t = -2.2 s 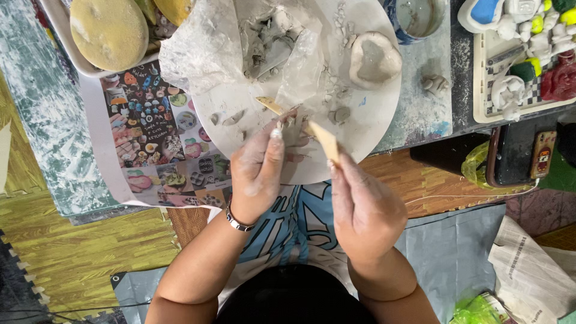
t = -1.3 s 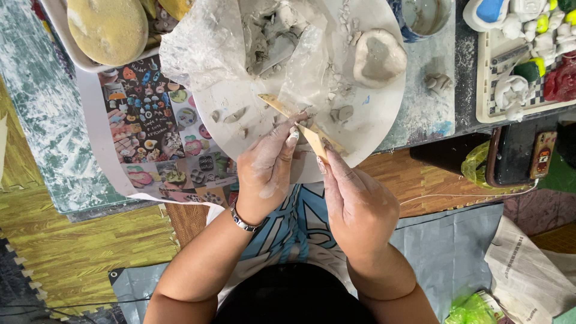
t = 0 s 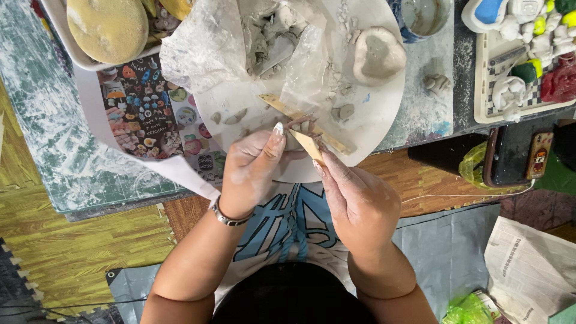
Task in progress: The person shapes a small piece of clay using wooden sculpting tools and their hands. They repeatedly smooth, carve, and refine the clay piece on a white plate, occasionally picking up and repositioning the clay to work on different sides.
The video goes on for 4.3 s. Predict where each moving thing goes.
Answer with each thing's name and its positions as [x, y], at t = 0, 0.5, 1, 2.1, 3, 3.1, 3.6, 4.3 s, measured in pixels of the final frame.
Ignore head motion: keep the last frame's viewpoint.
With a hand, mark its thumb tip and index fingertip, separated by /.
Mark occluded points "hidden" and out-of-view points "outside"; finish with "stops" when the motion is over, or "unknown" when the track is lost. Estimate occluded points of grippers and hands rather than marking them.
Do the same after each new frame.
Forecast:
small clay piece: [293, 131] [293, 132] [293, 127] [289, 121] [289, 118] [293, 119] [311, 152] [308, 162]
flat angled wooden sculpting tool: [312, 150] [309, 149] [356, 121] hidden hidden hidden hidden hidden
long pointed wooden sculpting tool: hidden hidden hidden hidden [336, 161] [346, 158] [366, 119] [371, 116]
left hand: [280, 134]/[299, 146] [271, 132]/[297, 140] [277, 133]/[296, 121] [290, 132]/[298, 113] [295, 130]/[297, 108] [297, 133]/[300, 110] [303, 162]/[310, 152] [301, 171]/[314, 162]
right hand: [323, 167]/[327, 146] [320, 169]/[322, 147] [372, 141]/[379, 116] outside [353, 182]/[342, 173] [363, 190]/[361, 171] [323, 162]/[353, 146] [340, 158]/[363, 146]

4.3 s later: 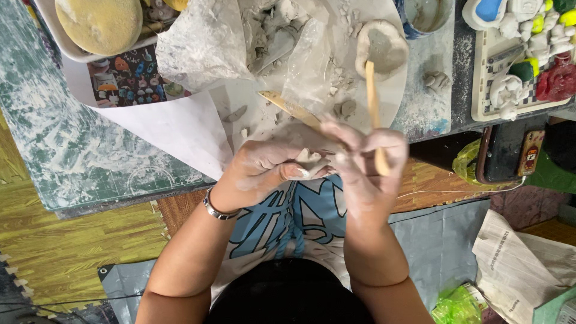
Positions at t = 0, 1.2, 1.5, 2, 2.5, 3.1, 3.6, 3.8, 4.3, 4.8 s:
small clay piece: [309, 163] [307, 191] [308, 185] [307, 161] [309, 162] [311, 158] [310, 160] [312, 160] [313, 147] [311, 144]
long pointed wooden sculpting tool: [374, 117] [341, 130] [345, 125] [357, 113] [358, 122] [356, 115] [354, 116] [354, 116] [364, 130] [363, 134]
left hand: [302, 172]/[315, 163] [289, 184]/[291, 177] [291, 179]/[291, 174] [297, 166]/[293, 161] [301, 168]/[297, 163] [301, 164]/[297, 158] [302, 167]/[300, 159] [305, 169]/[306, 157] [307, 155]/[306, 140] [304, 160]/[305, 144]
right hand: [341, 159]/[365, 148] [328, 187]/[344, 168] [319, 178]/[353, 155] [335, 152]/[365, 147] [320, 158]/[361, 148] [328, 150]/[361, 142] [321, 153]/[358, 143] [323, 151]/[357, 139] [319, 158]/[356, 152] [319, 154]/[354, 154]

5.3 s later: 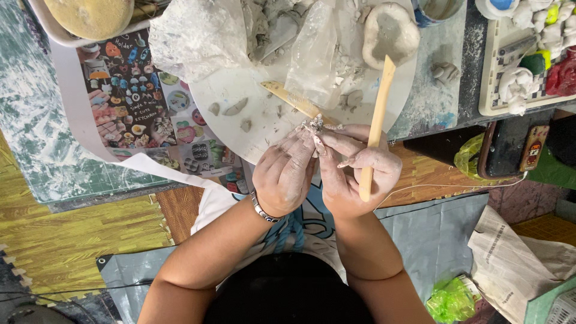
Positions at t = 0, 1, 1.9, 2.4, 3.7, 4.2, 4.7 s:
small clay piece: [315, 133] [319, 133] [329, 140] [331, 141] [317, 149] [305, 145] [299, 149]
long pointed wooden sculpting tool: [376, 128] [380, 123] [400, 132] [389, 123] [413, 160] [396, 163] [378, 159]
left hand: [311, 148]/[311, 136] [310, 144]/[312, 129] [329, 154]/[330, 134] [327, 157]/[331, 134] [302, 167]/[321, 137] [300, 163]/[300, 134] [291, 160]/[294, 136]
right hand: [324, 143]/[358, 155] [332, 137]/[362, 146] [333, 150]/[360, 152] [355, 146]/[377, 143] [457, 186]/[439, 135] [359, 147]/[365, 142] [347, 157]/[351, 149]

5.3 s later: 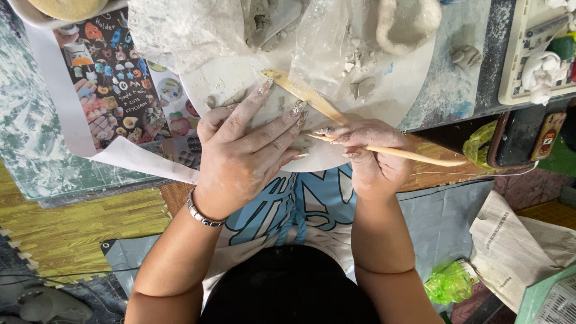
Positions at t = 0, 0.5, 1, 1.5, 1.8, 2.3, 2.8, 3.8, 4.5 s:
long pointed wooden sculpting tool: [387, 150] [382, 156] [394, 151] [389, 151] [379, 166] [398, 144] [385, 153] [383, 155] [390, 152]
right hand: [351, 148]/[354, 138] [344, 143]/[346, 142] [362, 146]/[367, 140] [354, 147]/[359, 139] [342, 154]/[350, 144] [367, 141]/[372, 135] [351, 147]/[357, 141] [351, 148]/[355, 141] [361, 148]/[365, 138]

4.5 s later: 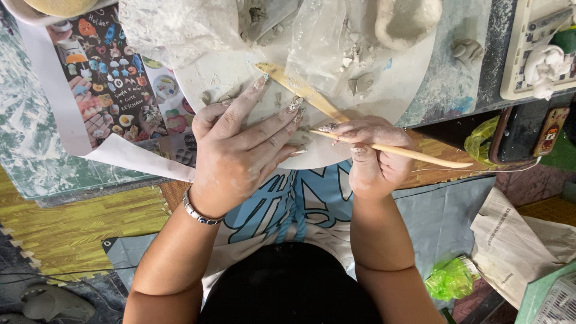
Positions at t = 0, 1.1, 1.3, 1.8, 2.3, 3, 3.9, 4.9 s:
small clay piece: [300, 137] [299, 138] [299, 137] [299, 140] [300, 136] [315, 150] stops
long pointed wooden sculpting tool: [390, 148] [386, 155] [382, 158] [394, 163] [355, 95] [322, 113] stops
left hand: [295, 151]/[294, 124] [294, 151]/[295, 123] [293, 153]/[294, 124] [296, 169]/[294, 124] [299, 145]/[290, 131] [308, 134]/[295, 150] [310, 137]/[302, 145] [312, 137]/[295, 149]
right hand: [359, 144]/[364, 134] [351, 144]/[355, 139] [348, 147]/[354, 142] [360, 145]/[363, 138] [336, 104]/[355, 79] [317, 169]/[338, 139] [318, 174]/[341, 145] [328, 144]/[343, 142]

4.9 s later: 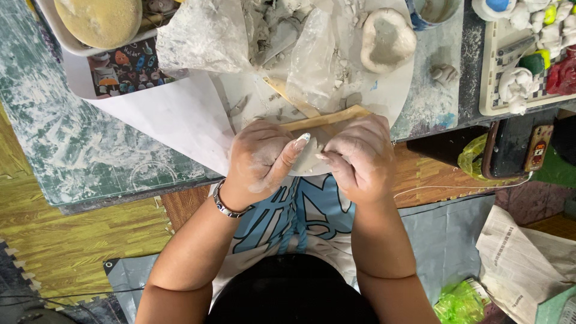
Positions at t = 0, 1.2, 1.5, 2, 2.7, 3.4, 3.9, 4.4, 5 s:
small clay piece: [307, 155] [307, 153] [303, 159] [293, 154] [298, 152] [285, 158] [292, 147] [307, 148] [314, 154]
left hand: [304, 144]/[291, 155] [299, 142]/[286, 154] [292, 147]/[289, 155] [283, 149]/[288, 152] [280, 152]/[286, 160] [283, 172]/[276, 172] [299, 155]/[293, 147] [303, 159]/[297, 150] [315, 178]/[311, 145]
right hand: [319, 149]/[332, 148] [327, 148]/[328, 146] [299, 183]/[312, 134] [287, 168]/[313, 132] [297, 155]/[297, 135] outside [358, 106]/[362, 59] [330, 180]/[325, 134] [318, 151]/[319, 138]

